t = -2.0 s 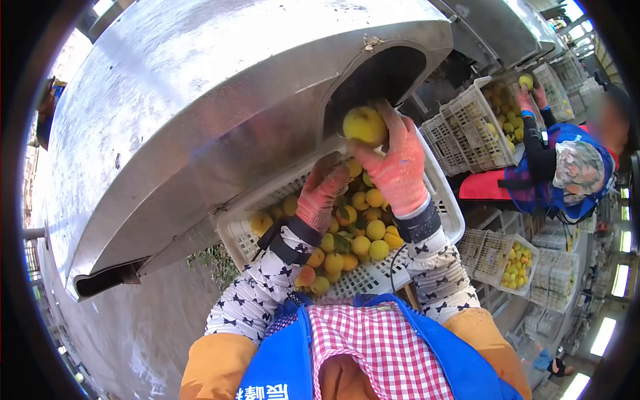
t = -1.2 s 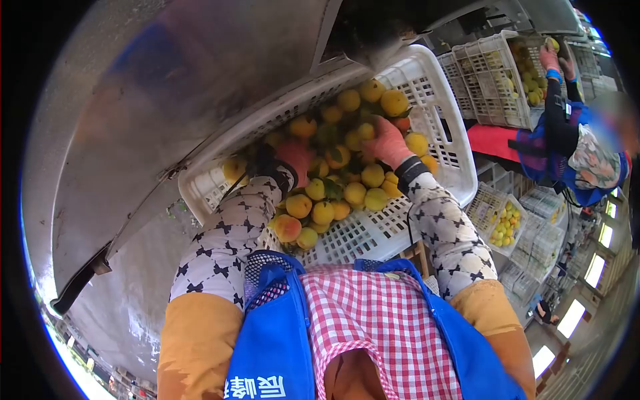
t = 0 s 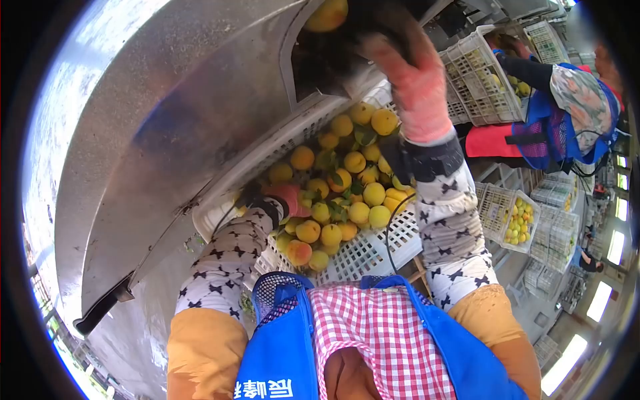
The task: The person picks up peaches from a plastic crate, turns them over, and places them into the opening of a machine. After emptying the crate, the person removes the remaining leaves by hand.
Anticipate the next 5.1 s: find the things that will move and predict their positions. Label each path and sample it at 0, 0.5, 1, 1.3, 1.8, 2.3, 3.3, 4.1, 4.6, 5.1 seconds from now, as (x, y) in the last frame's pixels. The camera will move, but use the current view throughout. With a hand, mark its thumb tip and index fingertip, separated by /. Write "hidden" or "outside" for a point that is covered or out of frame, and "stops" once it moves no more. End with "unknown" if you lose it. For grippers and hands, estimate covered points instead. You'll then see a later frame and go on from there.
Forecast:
yellow-green peach: hidden (310, 192) (311, 173) (301, 200) (328, 190) (307, 152) (333, 61) hidden hidden hidden
yellow peach with red blush: hidden (318, 226) (322, 209) (312, 231) (340, 238) (330, 206) (310, 178) (343, 108) hidden hidden
orange-yellow peach with leaf: hidden hidden (368, 170) (348, 184) (380, 188) (386, 89) hidden hidden hidden hidden
left hand: (304, 218)/(292, 195) (286, 181)/(322, 188) (285, 168)/(320, 166) (283, 191)/(307, 191) (276, 191)/(343, 167) (260, 157)/(330, 141) (273, 155)/(302, 148) (306, 136)/(341, 139) (330, 189)/(317, 171) (342, 195)/(325, 172)
right hand: (372, 41)/(376, 17) (365, 141)/(363, 133) (369, 154)/(376, 128) (356, 199)/(350, 171) (400, 182)/(381, 149) (355, 123)/(398, 56) (310, 71)/(348, 38) (332, 143)/(369, 67) (373, 60)/(383, 41) (355, 171)/(350, 156)

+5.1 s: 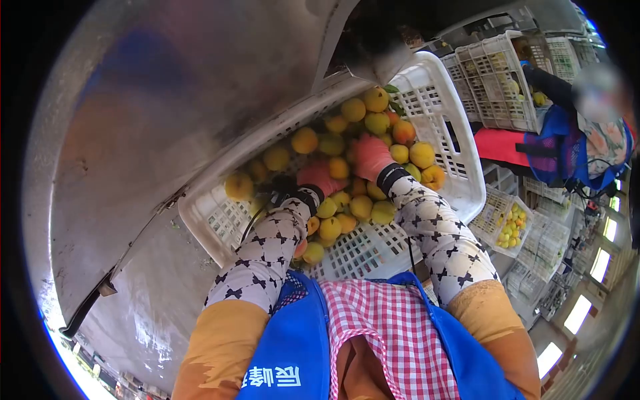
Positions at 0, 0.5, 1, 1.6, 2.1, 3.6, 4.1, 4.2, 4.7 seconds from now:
yellow peach: (353, 155) (424, 64) (385, 41) hidden hidden hidden hidden hidden hidden
orange-yellow peach: hidden (334, 175) (325, 184) (281, 163) (271, 190) (409, 165) (391, 47) (376, 17) hidden
pale yellow peach: hidden hidden (321, 228) (310, 238) (306, 247) (357, 233) (323, 183) (319, 172) (379, 169)
left hand: (347, 186)/(329, 159) (346, 187)/(332, 164) (331, 194)/(328, 173) (226, 184)/(322, 158) (209, 214)/(306, 170) (388, 203)/(368, 127) (294, 145)/(314, 134) (290, 146)/(312, 133) (308, 159)/(342, 126)
right hand: (363, 162)/(358, 145) (389, 75)/(450, 37) (359, 58)/(410, 17) (371, 167)/(347, 165) (482, 188)/(434, 150) (449, 215)/(414, 114) (367, 62)/(433, 11) (353, 48)/(417, 4) (374, 209)/(401, 124)

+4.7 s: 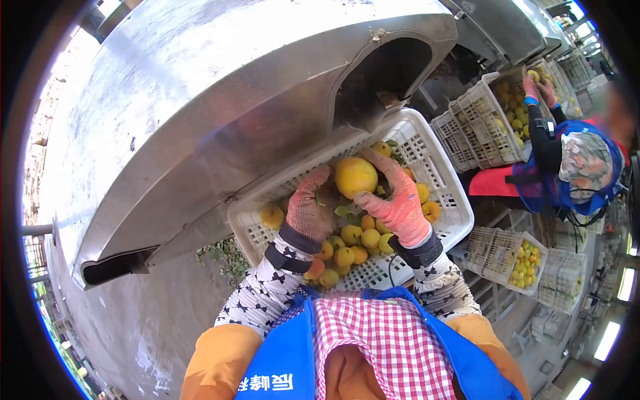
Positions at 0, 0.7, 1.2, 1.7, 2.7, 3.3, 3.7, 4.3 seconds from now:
pale yellow peach: (356, 177) (361, 164) hidden hidden hidden hidden hidden hidden
yellow peach: hidden hidden hidden (345, 231) (357, 102) hidden hidden hidden
yellow peach: hidden hidden hidden hidden (334, 206) (365, 154) hidden hidden
orange-yellow peach: hidden hidden hidden hidden (312, 197) (310, 175) (325, 173) (363, 110)
left hand: (316, 168)/(335, 154) (347, 171)/(356, 154) (340, 251)/(325, 234) (323, 265)/(317, 240) (283, 185)/(324, 180) (274, 167)/(316, 152) (298, 165)/(328, 163) (345, 221)/(326, 214)
right hand: (354, 202)/(367, 151) (348, 188)/(378, 134) (367, 123)/(376, 107) (361, 240)/(355, 227) (348, 114)/(372, 78) (352, 176)/(382, 129) (355, 118)/(384, 77) (354, 119)/(377, 86)

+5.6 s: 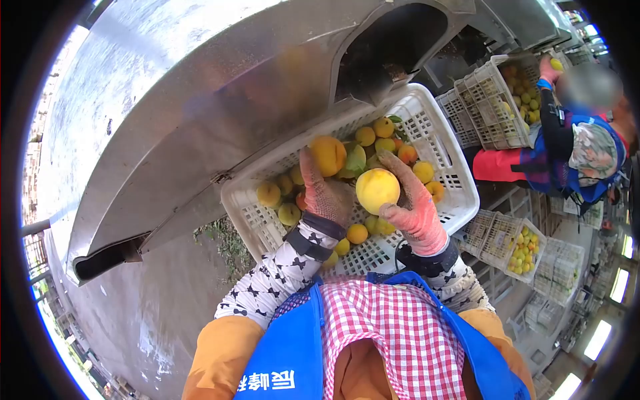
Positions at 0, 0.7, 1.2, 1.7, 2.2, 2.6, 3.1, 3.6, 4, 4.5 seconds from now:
yellow peach: (377, 190) (373, 87) hidden hidden hidden hidden hidden hidden hidden hidden
yellow-green peach with leaf: (350, 159) (331, 174) (361, 147) (385, 82) hidden hidden hidden hidden hidden hidden
orange peach: (326, 156) (303, 168) (316, 154) (327, 135) (327, 143) (362, 153) (374, 79) hidden hidden hidden
orange-yellow peach: (325, 161) (325, 161) (325, 161) (325, 161) (325, 161) (325, 161) (325, 161) (325, 161) (325, 162) (390, 91)
left hand: (297, 150)/(347, 137) (277, 163)/(321, 152) (298, 155)/(333, 133) (294, 131)/(341, 119) (297, 141)/(322, 129) (333, 150)/(353, 130) (329, 138)/(347, 136) (318, 200)/(314, 175) (323, 189)/(301, 170) (333, 234)/(322, 205)
right hand: (392, 210)/(382, 158) (361, 96)/(385, 63) (348, 176)/(366, 126) (373, 98)/(404, 57) (365, 99)/(392, 53) (356, 179)/(374, 123) (360, 91)/(394, 56) (400, 95)/(400, 88) (328, 173)/(336, 156) (380, 114)/(411, 66)

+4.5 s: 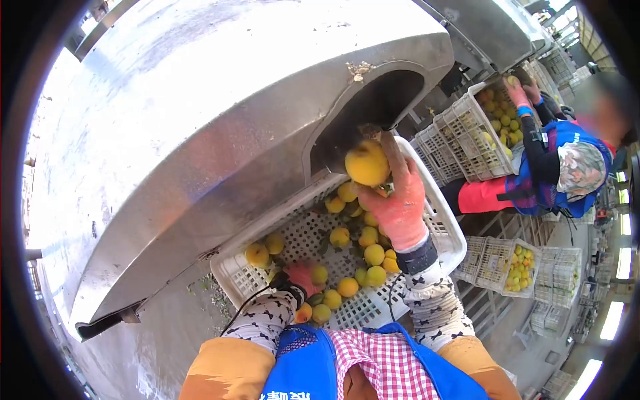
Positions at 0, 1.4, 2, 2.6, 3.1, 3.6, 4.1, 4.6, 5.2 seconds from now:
yellow-green peach: hidden hidden (300, 242) (359, 245) (343, 148) hidden hidden hidden hidden
orange peach with red blush: hidden (347, 278) (263, 239) (305, 233) (286, 234) (294, 233) (340, 229) (345, 138) hidden
pale yellow-green peach: hidden hidden (288, 281) (321, 285) (297, 276) (305, 274) (333, 276) (312, 235) (353, 148)
left hand: (324, 289)/(312, 262) (349, 290)/(346, 268) (240, 253)/(288, 229) (259, 236)/(326, 216) (263, 233)/(312, 224) (278, 244)/(307, 233) (343, 249)/(336, 198) (286, 217)/(306, 211) (326, 232)/(322, 223)
right hand: (359, 187)/(387, 134) (376, 234)/(386, 175) (329, 132)/(355, 91) (363, 284)/(369, 214) (328, 173)/(360, 122) (322, 145)/(361, 102) (355, 250)/(353, 188) (325, 150)/(348, 122) (338, 164)/(371, 112)

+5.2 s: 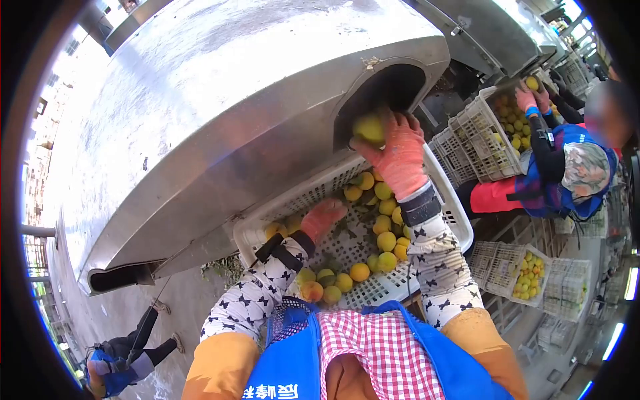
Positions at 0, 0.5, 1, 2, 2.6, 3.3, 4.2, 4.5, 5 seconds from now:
yellow peach: hidden hidden (363, 198) (359, 97) hidden hidden hidden hidden hidden
yellow-green peach: hidden hidden hidden (324, 196) (373, 132) hidden hidden hidden hidden
yellow peach: hidden hidden hidden (324, 231) (341, 216) (368, 143) hidden hidden hidden
yellow-green peach: hidden hidden hidden hidden hidden (336, 222) (360, 207) (372, 175) hidden
left hand: (343, 210)/(340, 204) (296, 242)/(299, 226) (313, 263)/(315, 242) (331, 209)/(321, 190) (328, 185)/(349, 184) (339, 188)/(348, 184) (340, 209)/(358, 190) (343, 199)/(356, 174) (304, 257)/(298, 246)
right hand: (356, 142)/(384, 101) (386, 157)/(393, 144) (362, 205)/(367, 189) (348, 128)/(372, 102) (364, 145)/(389, 111) (356, 158)/(386, 117) (360, 225)/(378, 188) (362, 193)/(390, 152) (380, 173)/(384, 162)

